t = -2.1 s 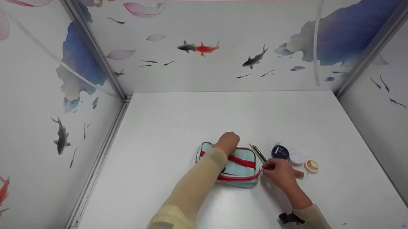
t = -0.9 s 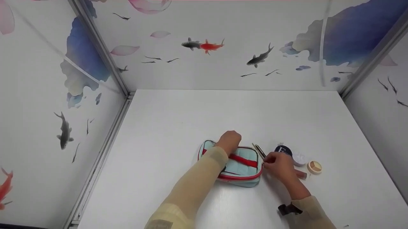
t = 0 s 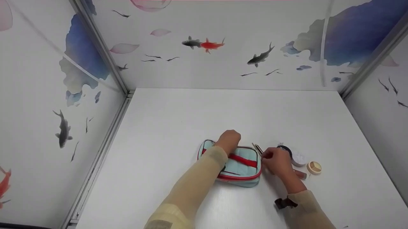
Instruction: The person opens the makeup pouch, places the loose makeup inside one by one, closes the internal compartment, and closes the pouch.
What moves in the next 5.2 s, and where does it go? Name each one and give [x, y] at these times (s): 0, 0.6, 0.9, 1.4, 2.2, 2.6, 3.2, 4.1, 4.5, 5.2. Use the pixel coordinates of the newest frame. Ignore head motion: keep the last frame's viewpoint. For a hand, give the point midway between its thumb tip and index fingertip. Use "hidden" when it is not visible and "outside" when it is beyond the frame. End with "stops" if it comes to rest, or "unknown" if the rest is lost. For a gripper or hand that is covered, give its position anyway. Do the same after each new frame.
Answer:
left hand: [239, 143] [238, 143] [238, 143] [238, 143] [238, 143] [238, 144] [235, 146] [228, 145] [201, 157] [202, 151]
right hand: [264, 158] [263, 156] [262, 154] [261, 151] [258, 148] [255, 146] [251, 144] [255, 159] [257, 169] [263, 159]

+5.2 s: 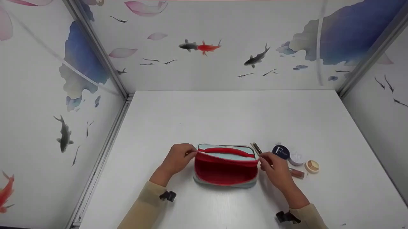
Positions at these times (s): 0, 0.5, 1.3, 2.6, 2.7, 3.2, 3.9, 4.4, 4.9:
light blue makeup pouch with red lining: [226, 166] [224, 157] stops
left hand: [201, 153] [201, 126] [204, 122] [224, 128] [226, 128] [227, 131] stops
right hand: [261, 159] [257, 166] [259, 169] [265, 158] [265, 157] [263, 158] [263, 158] [263, 161] [264, 165]

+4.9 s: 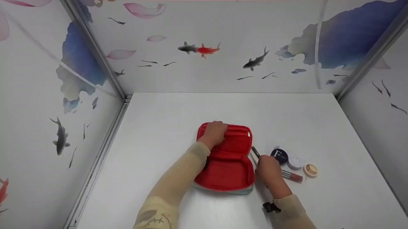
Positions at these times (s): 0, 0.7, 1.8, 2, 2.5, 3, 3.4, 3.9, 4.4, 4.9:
thin gold makeup brush: [256, 158] [256, 150] [253, 135] [251, 133] [248, 130] [246, 130] [244, 132] [241, 134] [235, 134] [226, 153]
left hand: [227, 135] [231, 134] [233, 142] stops
right hand: [262, 168] [261, 157] [255, 139] [254, 136] [252, 130] [250, 129] [247, 132] [244, 135] [239, 136] [239, 136]

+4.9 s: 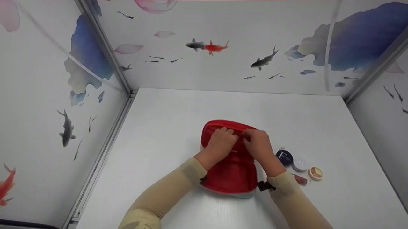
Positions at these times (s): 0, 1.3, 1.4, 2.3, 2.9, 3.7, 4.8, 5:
dark makeup pencil with gold tip: [266, 161] [266, 161] [266, 161] [262, 155] [260, 151] [262, 153] [267, 136] [268, 134]
left hand: [238, 141] [231, 139] [230, 139] [230, 138] [231, 138] [233, 137] [236, 138] [237, 137]
right hand: [244, 136] [261, 135] [262, 136] [263, 147] [262, 150] [263, 142] [273, 126] [274, 124]

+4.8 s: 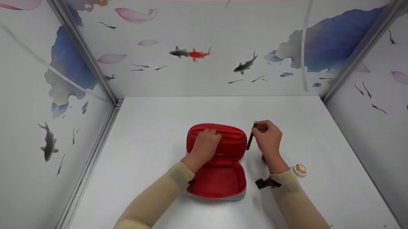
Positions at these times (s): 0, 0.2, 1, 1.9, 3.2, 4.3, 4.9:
dark makeup pencil with gold tip: [251, 136] [251, 134] [248, 129] [238, 132] hidden hidden [228, 150]
right hand: [257, 126] [258, 125] [255, 122] [245, 125] [232, 134] [238, 138] [242, 142]

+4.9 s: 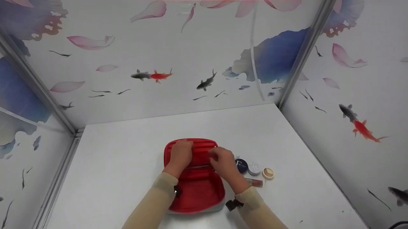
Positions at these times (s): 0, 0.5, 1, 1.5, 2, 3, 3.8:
left hand: [196, 149] [195, 148] [195, 148] [195, 159] [196, 171] [171, 182] [170, 187]
right hand: [212, 155] [214, 159] [216, 162] [219, 163] [225, 164] [242, 162] [239, 163]

